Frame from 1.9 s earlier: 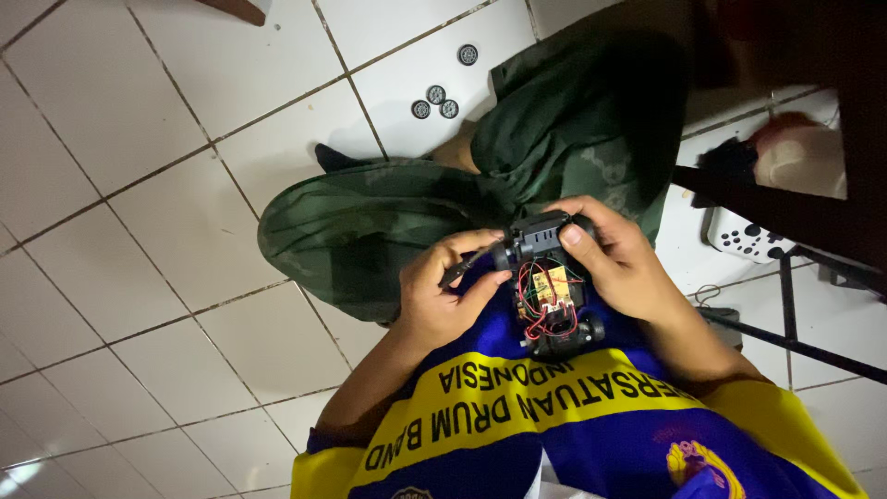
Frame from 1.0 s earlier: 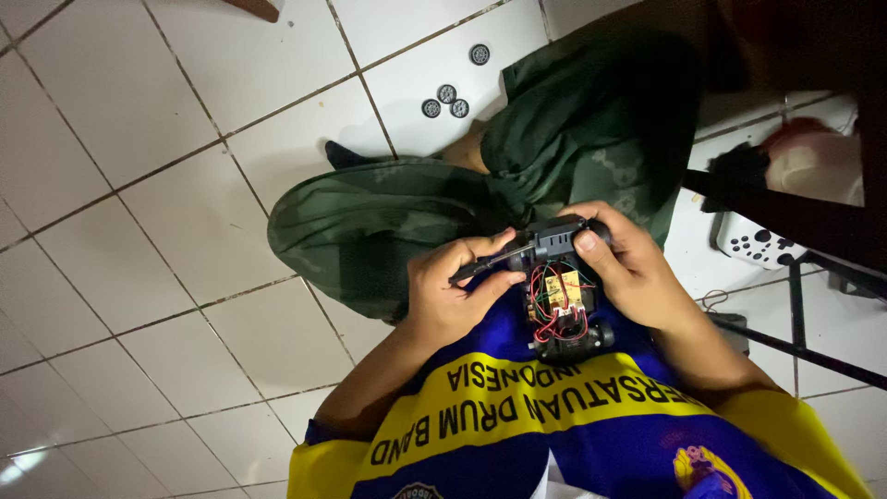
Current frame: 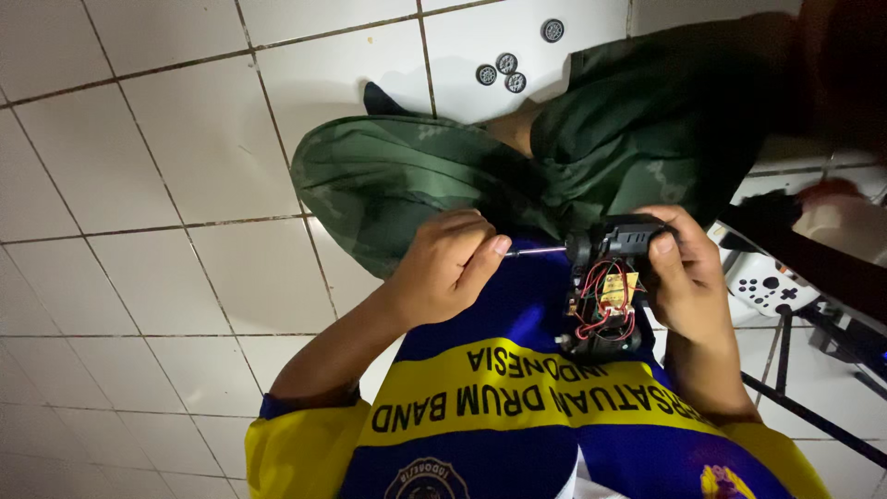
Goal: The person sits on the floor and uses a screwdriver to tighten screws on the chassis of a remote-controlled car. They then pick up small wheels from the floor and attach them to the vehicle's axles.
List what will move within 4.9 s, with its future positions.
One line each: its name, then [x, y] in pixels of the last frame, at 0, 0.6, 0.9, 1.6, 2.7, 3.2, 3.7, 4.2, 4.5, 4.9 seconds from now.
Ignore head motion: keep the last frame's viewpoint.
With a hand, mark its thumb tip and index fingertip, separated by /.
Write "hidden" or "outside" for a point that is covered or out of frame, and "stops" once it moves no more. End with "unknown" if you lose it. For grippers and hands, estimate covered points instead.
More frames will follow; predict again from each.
small black-handled screwdriver: [513, 252] [508, 249] [506, 249] [502, 248] [501, 251] [515, 258] [512, 251] [510, 252] [524, 250] [539, 248]
left hand: [505, 241]/[477, 262] [495, 226]/[473, 268] [493, 226]/[483, 269] [497, 255]/[486, 249] [497, 252]/[484, 260] [510, 261]/[516, 255] [513, 254]/[487, 265] [519, 260]/[518, 258] [522, 250]/[488, 265] [534, 264]/[508, 257]
right hand: [662, 239]/[635, 223] [655, 240]/[629, 225] [651, 242]/[626, 226] [635, 241]/[617, 225] [628, 245]/[605, 235] [628, 250]/[608, 236] [628, 245]/[605, 231] stops

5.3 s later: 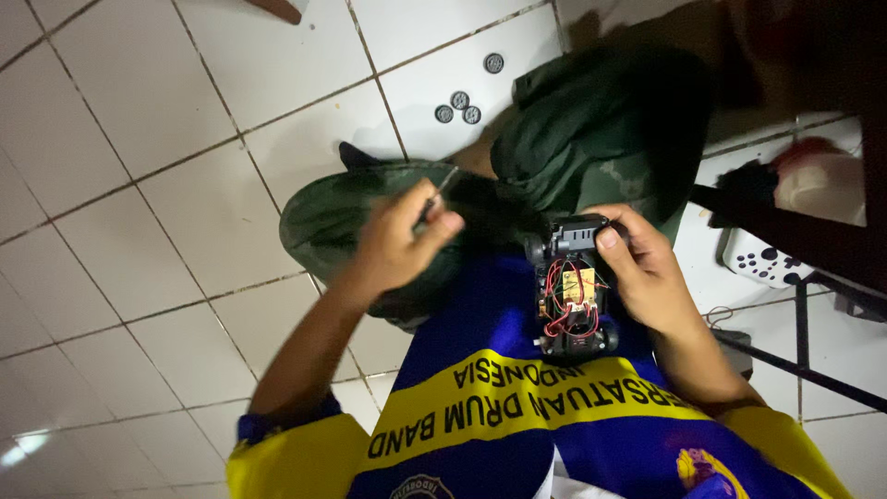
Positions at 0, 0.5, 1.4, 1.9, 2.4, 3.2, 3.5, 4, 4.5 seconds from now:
black toy car chassis with red wires: [574, 286] [592, 284] [598, 285] [593, 281] [577, 285] [664, 189] [639, 184] [627, 215] [545, 240]
small black-handled screwdriver: [435, 195] [487, 249] [494, 248] [470, 242] [462, 213] [555, 232] [549, 225] [536, 215] [539, 209]
left hand: [468, 235]/[444, 231] [530, 263]/[524, 225] [530, 262]/[494, 254] [522, 261]/[507, 226] [500, 232]/[469, 235] [554, 252]/[549, 244] [547, 247]/[544, 238] [530, 225]/[540, 238] [533, 221]/[544, 226]
right hand: [599, 234]/[580, 224] [591, 228]/[575, 219] [590, 231]/[571, 219] [594, 249]/[570, 216] [587, 255]/[513, 253] [550, 207]/[603, 127] [543, 210]/[599, 130] [546, 195]/[656, 112] [564, 180]/[634, 114]

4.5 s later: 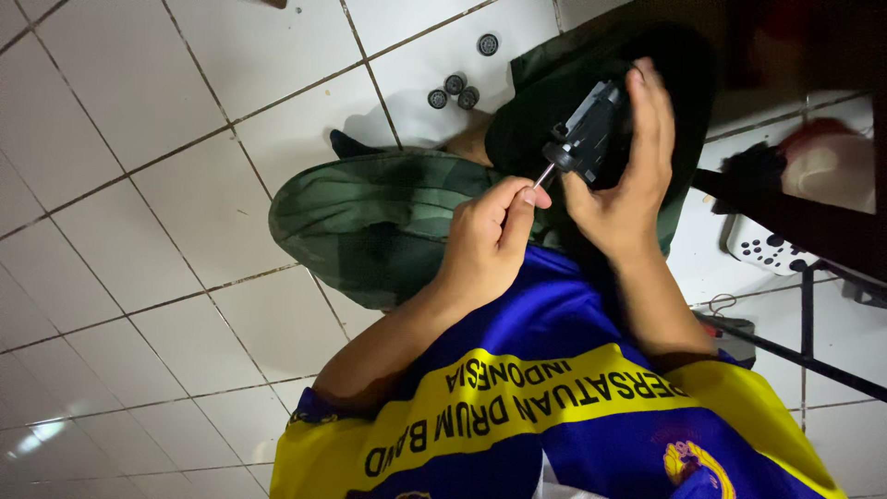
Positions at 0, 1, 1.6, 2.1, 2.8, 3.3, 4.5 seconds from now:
black toy car chassis with red wires: [589, 132] [570, 135] [602, 175] [604, 148] stops
small black-handled screwdriver: [538, 182] [542, 170] [464, 26] [457, 38] [464, 157] [489, 183] [460, 173]
small black toy wheel: [488, 44] [488, 44] [488, 44] [489, 31] [526, 160] [518, 155] [535, 165]
left hand: [532, 194]/[542, 200] [524, 201]/[527, 176] [480, 66]/[462, 43] [492, 42]/[475, 45] [494, 167]/[480, 181] [487, 198]/[481, 215] [503, 192]/[482, 174]
right hand: [562, 154]/[639, 79] [570, 167]/[617, 83] [631, 146]/[604, 130] [679, 189]/[677, 186] [523, 174]/[516, 140] [516, 171]/[515, 133] [559, 161]/[539, 146]

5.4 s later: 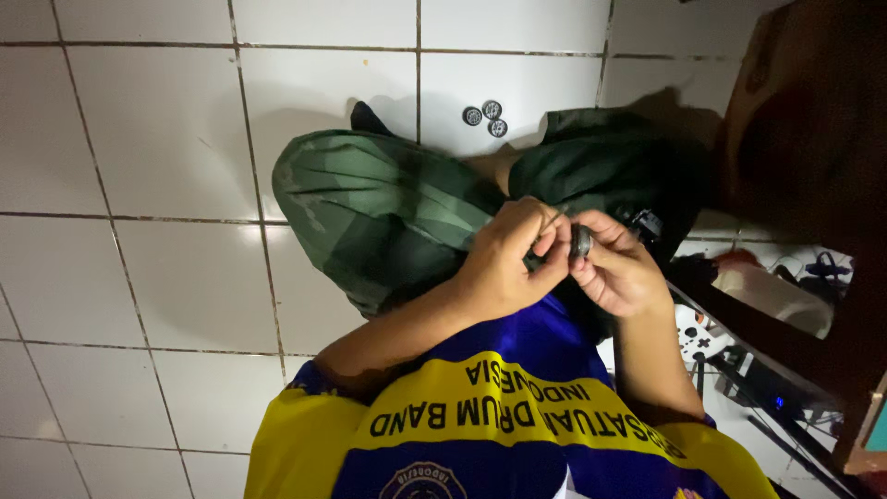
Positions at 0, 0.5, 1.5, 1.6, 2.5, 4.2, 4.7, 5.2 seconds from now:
black toy car chassis with red wires: [638, 233] [638, 233] [638, 233] [638, 233] [638, 233] [638, 233] [638, 233] [634, 259]
small black-handled screwdriver: [546, 229] [539, 231] [527, 222] [523, 221] [520, 214] [540, 208] [521, 206] [565, 225]
small black toy wheel: [581, 241] [570, 246] [554, 243] [554, 249] [555, 241] [538, 236] [522, 231] hidden
black toy wheel with silver spokes: hidden hidden hidden hidden hidden hidden [795, 333] [649, 307]
left hand: [567, 244]/[552, 239] [560, 252]/[537, 242] [546, 248]/[526, 237] [545, 249]/[524, 240] [543, 250]/[519, 238] [550, 234]/[538, 230] [536, 234]/[527, 228] [577, 247]/[567, 242]
right hand: [589, 240]/[579, 225] [581, 248]/[574, 238] [558, 264]/[556, 230] [558, 268]/[558, 236] [561, 282]/[568, 211] unknown

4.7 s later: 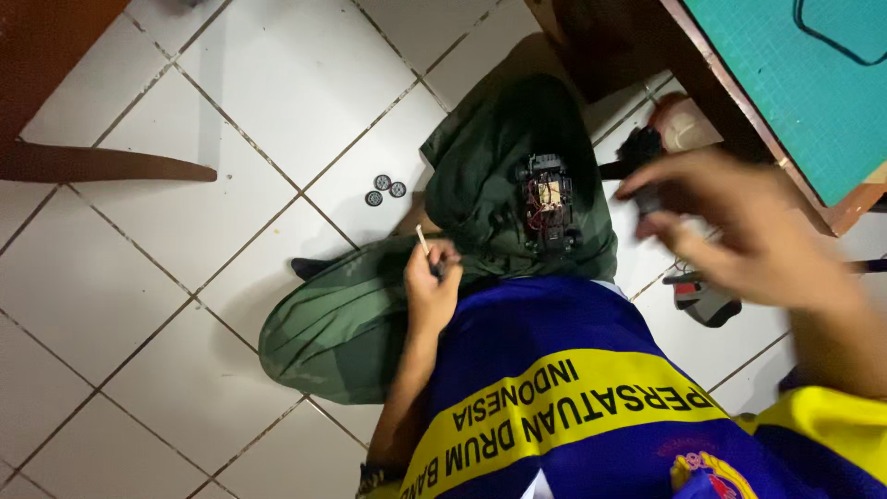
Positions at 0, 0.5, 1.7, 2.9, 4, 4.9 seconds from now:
black toy car chassis with red wires: [547, 204] [545, 212] [501, 239] [371, 265] [388, 215] [407, 193]
small black-handled screwdriver: [427, 251] [479, 229] hidden hidden hidden [360, 203]
black toy wheel with silver spokes: [647, 202] [590, 235] [546, 258] hidden [408, 172] [411, 259]
left hand: [456, 259]/[444, 262] [501, 236]/[490, 240] [482, 213]/[497, 212] [353, 260]/[364, 246] [356, 213]/[371, 198] [380, 189]/[390, 194]
right hand: [670, 216]/[639, 191] [565, 248]/[592, 226] [519, 286]/[531, 255] [449, 258]/[446, 246] [415, 192]/[411, 169] [424, 274]/[401, 252]

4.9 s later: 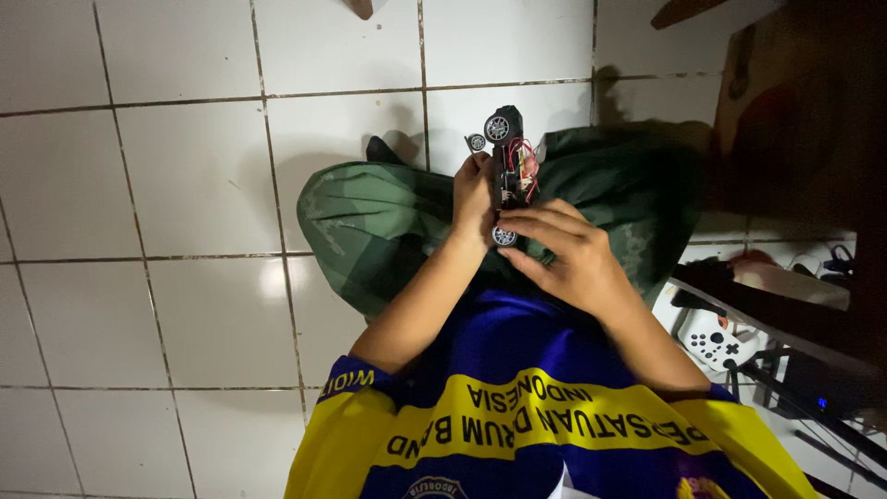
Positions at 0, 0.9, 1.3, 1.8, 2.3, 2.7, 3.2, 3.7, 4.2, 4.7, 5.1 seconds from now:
black toy car chassis with red wires: [511, 172] [518, 171] [522, 170] [536, 160] [539, 160] [539, 161] [543, 161] [541, 186] [570, 176] stops
small black-handled screwdriver: [470, 148] [465, 149] [467, 152] [482, 145] [483, 142] [483, 142] [489, 144] [490, 138] [451, 164] [537, 231] [537, 230]
black toy wheel with silver spokes: [504, 234] [514, 231] [521, 226] [547, 200] [523, 209] [520, 210] [541, 216] [528, 257] [536, 251] [534, 242] [530, 242]
left hand: [497, 150]/[501, 162] [493, 152]/[491, 164] [498, 154]/[493, 167] [505, 144]/[505, 154] [514, 141]/[508, 154] [508, 143]/[506, 150] [515, 145]/[512, 159] [520, 148]/[507, 162] [492, 179]/[480, 182] [538, 238]/[536, 238] [535, 237]/[536, 235]
right hand: [503, 255]/[504, 222] [511, 249]/[521, 221] [519, 245]/[528, 224] [556, 203]/[553, 195] [527, 224]/[528, 202] [523, 226]/[526, 203] [561, 221]/[559, 189] [533, 266]/[532, 201] [536, 257]/[549, 193] [535, 250]/[561, 194] [534, 254]/[566, 194]

